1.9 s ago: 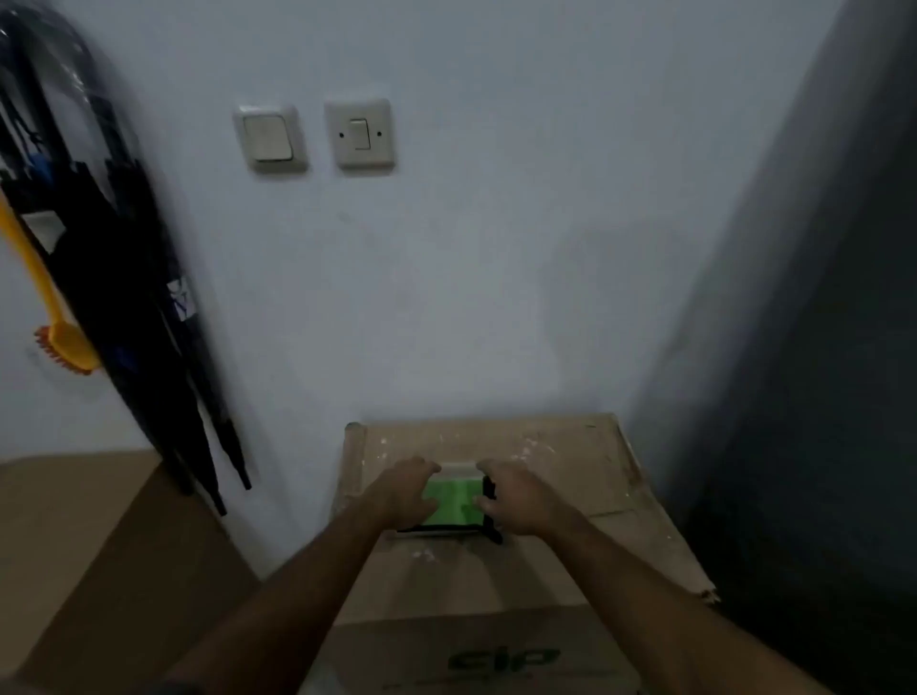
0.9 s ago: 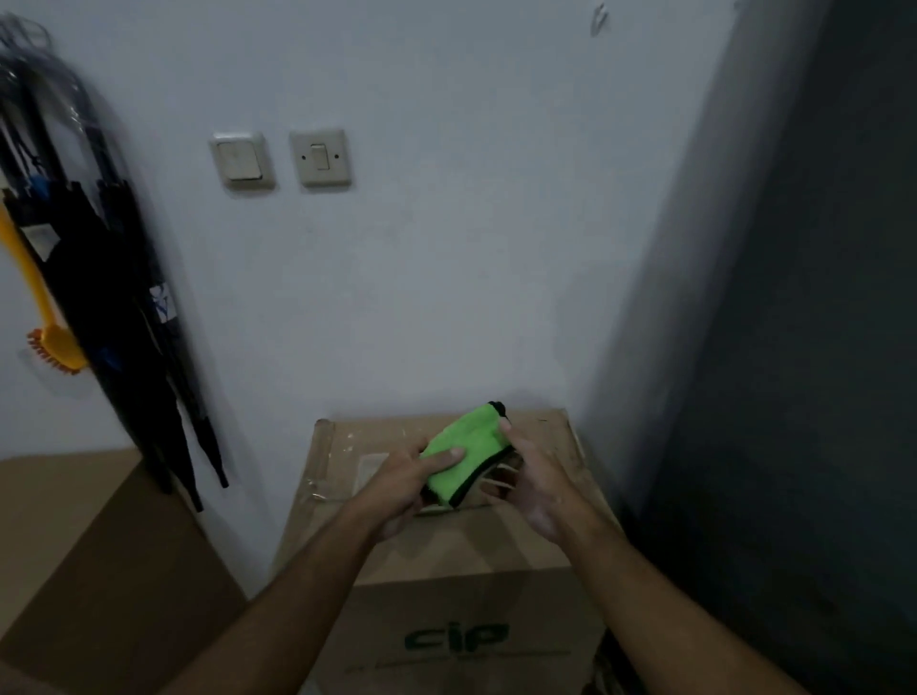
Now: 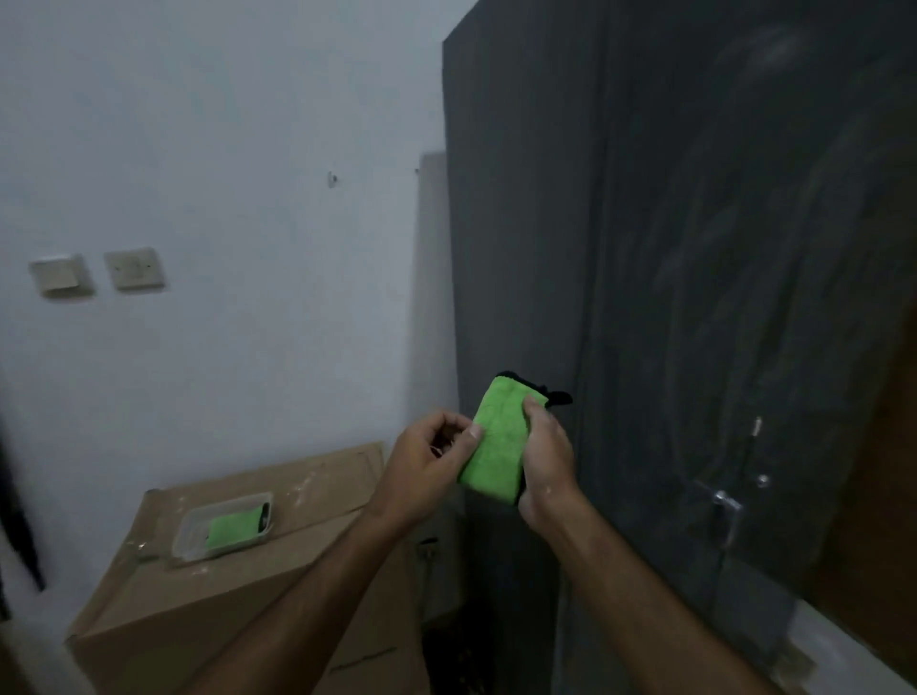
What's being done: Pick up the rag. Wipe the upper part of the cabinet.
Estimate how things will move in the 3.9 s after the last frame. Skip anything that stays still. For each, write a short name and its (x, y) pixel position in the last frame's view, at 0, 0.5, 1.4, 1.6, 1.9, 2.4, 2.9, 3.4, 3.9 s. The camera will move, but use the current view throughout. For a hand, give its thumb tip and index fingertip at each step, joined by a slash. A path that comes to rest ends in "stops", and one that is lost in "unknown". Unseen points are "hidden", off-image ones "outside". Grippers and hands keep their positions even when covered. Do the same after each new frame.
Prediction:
green rag with black trim: (504, 436) (670, 260) outside outside outside outside outside outside outside
left hand: (478, 425)/(478, 435) (641, 252)/(635, 263) outside outside outside outside outside outside outside
right hand: (522, 405)/(504, 409) (731, 210)/(657, 223) outside outside outside outside outside outside (732, 14)/outside

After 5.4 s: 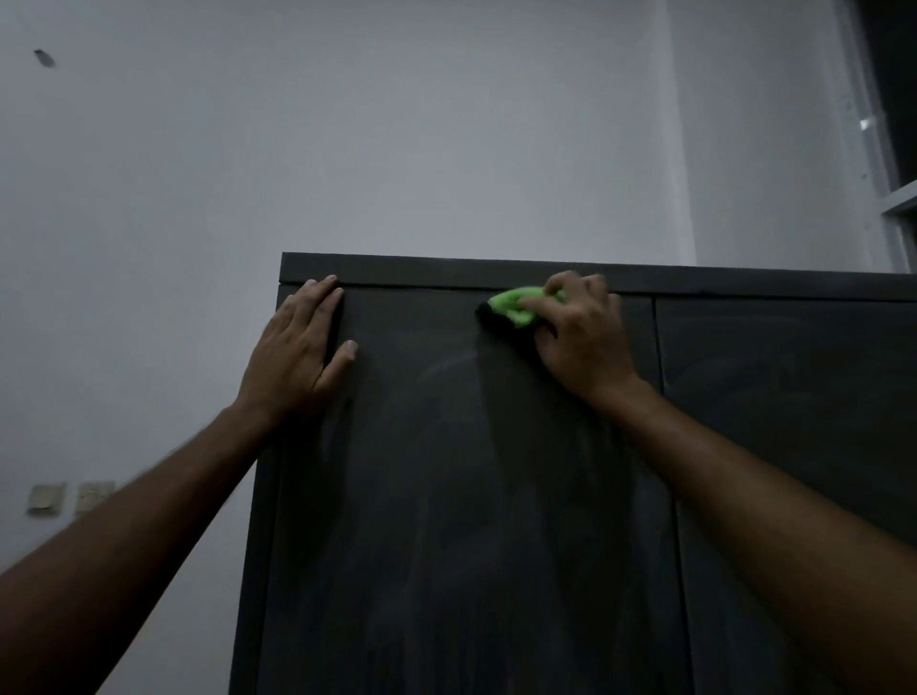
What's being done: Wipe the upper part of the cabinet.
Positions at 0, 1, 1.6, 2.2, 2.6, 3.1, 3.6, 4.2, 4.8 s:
green rag with black trim: (520, 305) (546, 302) (622, 279) (629, 312) (652, 331) (718, 310) (723, 290) (749, 317) (778, 318)
left hand: (353, 340)/(335, 292) (401, 392)/(393, 334) (398, 408)/(388, 349) (397, 410)/(387, 348) (399, 411)/(388, 349) (399, 411)/(385, 350) (401, 413)/(386, 351) (579, 422)/(560, 367) (608, 426)/(592, 363)
right hand: (548, 328)/(529, 303) (572, 328)/(553, 301) (644, 304)/(623, 278) (656, 338)/(630, 313) (679, 353)/(657, 330) (744, 338)/(723, 312) (745, 329)/(722, 296) (773, 340)/(753, 316) (808, 347)/(779, 317)

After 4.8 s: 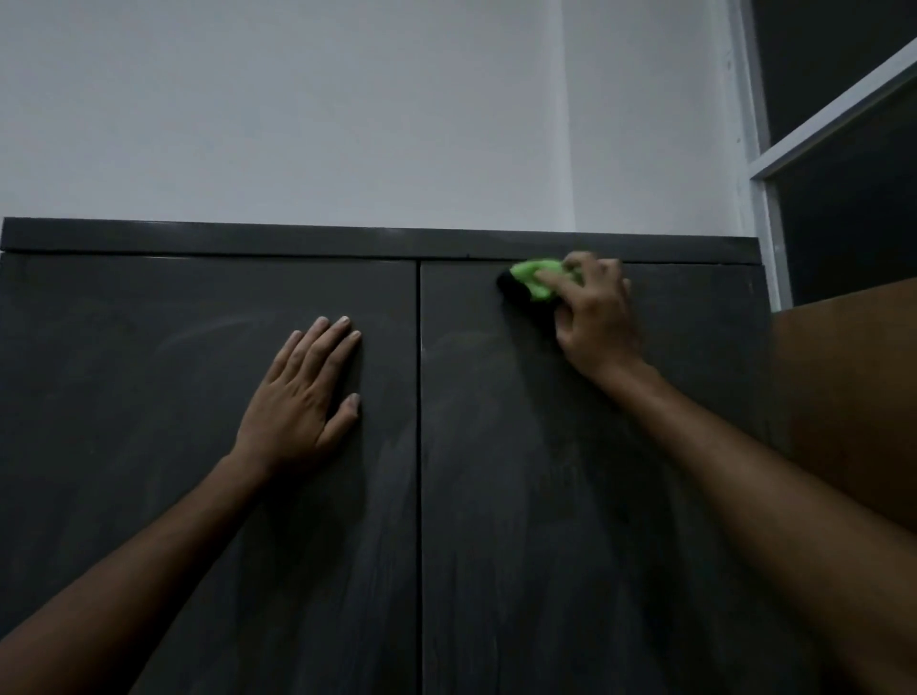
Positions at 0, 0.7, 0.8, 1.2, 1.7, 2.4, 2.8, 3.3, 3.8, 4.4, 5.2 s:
green rag with black trim: (540, 279) (586, 245) (529, 284) (467, 286) (504, 284) (531, 291) (580, 289) (673, 256) (673, 244) (715, 279) (700, 264)
right hand: (566, 308)/(543, 279) (609, 281)/(585, 247) (558, 314)/(533, 287) (493, 311)/(470, 290) (530, 304)/(509, 283) (554, 322)/(527, 295) (605, 321)/(580, 290) (695, 283)/(679, 252) (701, 280)/(675, 241) (739, 302)/(725, 275) (719, 283)/(704, 248)

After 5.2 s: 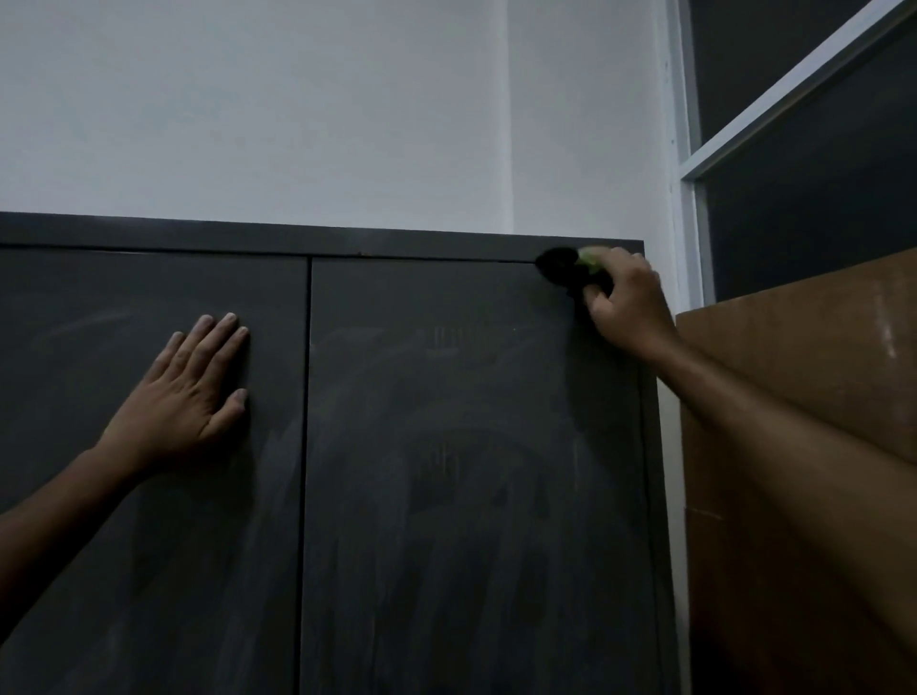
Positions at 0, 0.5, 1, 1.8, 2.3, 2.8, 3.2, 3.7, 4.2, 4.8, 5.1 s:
green rag with black trim: (576, 267) (610, 280) (602, 294) (590, 265) (550, 249) (478, 279) (516, 304) (606, 315) (574, 322) (552, 345) (506, 385)
right hand: (593, 285)/(579, 251) (636, 272)/(656, 258) (596, 316)/(634, 272) (564, 274)/(581, 254) (526, 254)/(549, 241) (462, 291)/(475, 278) (504, 317)/(516, 306) (603, 323)/(617, 314) (568, 333)/(585, 322) (549, 347)/(569, 341) (502, 381)/(521, 370)

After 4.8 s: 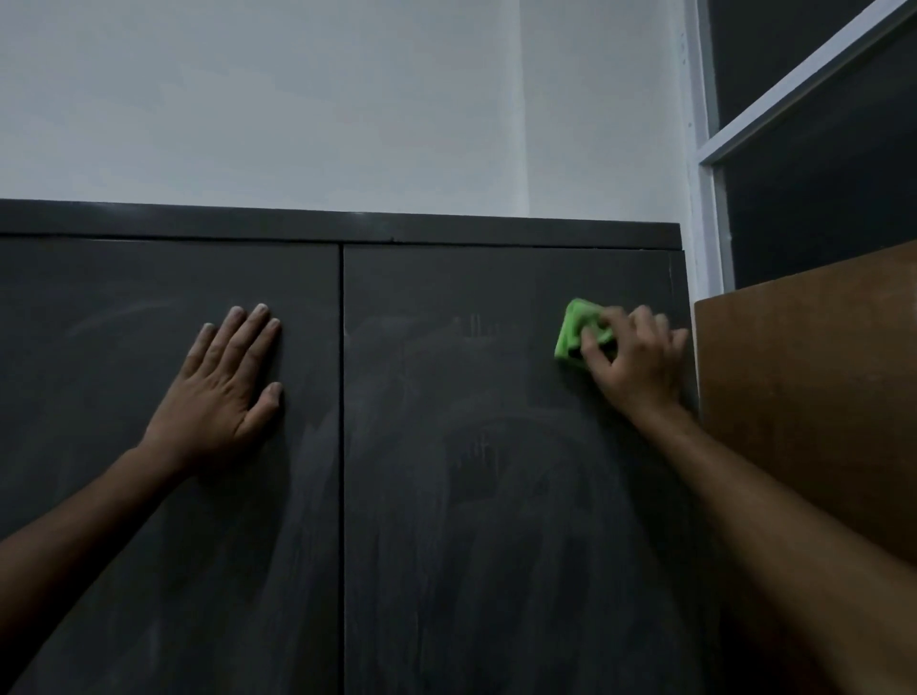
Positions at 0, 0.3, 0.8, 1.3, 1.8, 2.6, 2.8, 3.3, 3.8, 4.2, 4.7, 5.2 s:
green rag with black trim: (589, 331) (543, 373) (520, 341) (499, 365) (488, 299) (410, 343) (409, 332) (380, 364) (353, 332) (350, 284) (298, 334) (237, 407)
left hand: (277, 383)/(266, 320) (277, 384)/(267, 320) (277, 384)/(267, 319) (277, 383)/(267, 319) (278, 382)/(268, 319) (278, 382)/(268, 319) (277, 382)/(267, 319) (278, 382)/(265, 319) (277, 384)/(263, 319) (278, 384)/(258, 318) (222, 394)/(203, 328) (150, 402)/(124, 336)
right hand: (588, 333)/(606, 327) (541, 369)/(557, 358) (527, 366)/(536, 330) (501, 387)/(484, 365) (488, 310)/(479, 288) (412, 368)/(400, 345) (413, 350)/(399, 327) (382, 398)/(366, 376) (365, 354)/(344, 341) (347, 306)/(339, 292) (308, 366)/(295, 347) (264, 417)/(235, 407)

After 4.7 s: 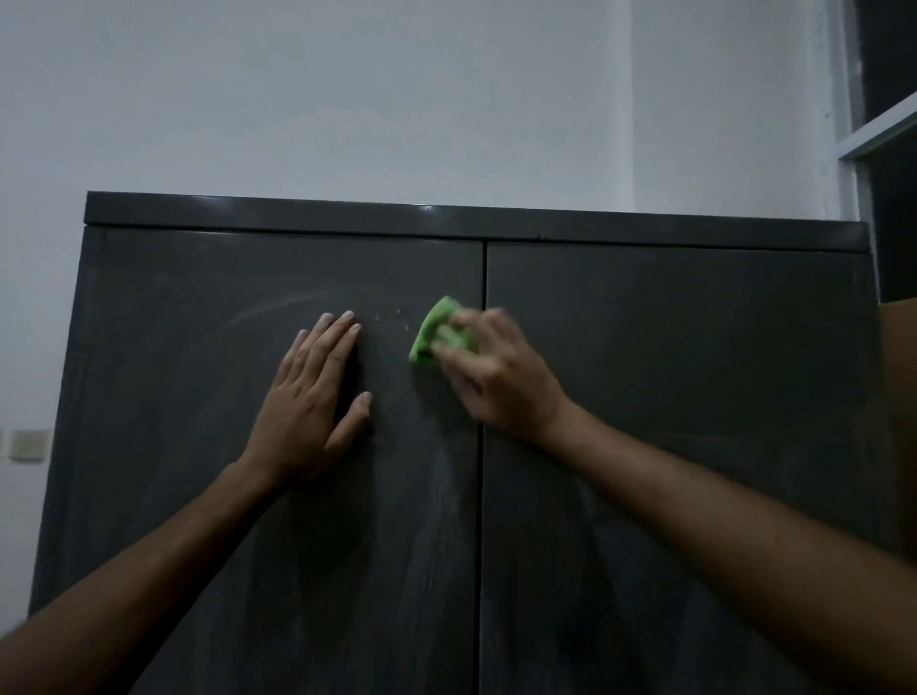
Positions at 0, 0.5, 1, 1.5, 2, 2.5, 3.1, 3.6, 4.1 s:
green rag with black trim: (443, 332) (380, 404) (385, 282) (343, 288) (263, 401) (284, 265) (190, 363) (186, 250) (100, 333)
left hand: (368, 390)/(350, 322) (298, 393)/(276, 327) (297, 394)/(276, 328) (260, 395)/(251, 337) (181, 406)/(183, 341) (172, 420)/(166, 352) (136, 427)/(128, 365) (118, 420)/(107, 361) (123, 426)/(119, 387)
right hand: (451, 365)/(438, 345) (406, 416)/(378, 404) (390, 310)/(379, 292) (349, 323)/(340, 306) (281, 417)/(258, 402) (280, 286)/(280, 272) (204, 382)/(187, 363) (181, 276)/(185, 261) (127, 359)/(102, 340)

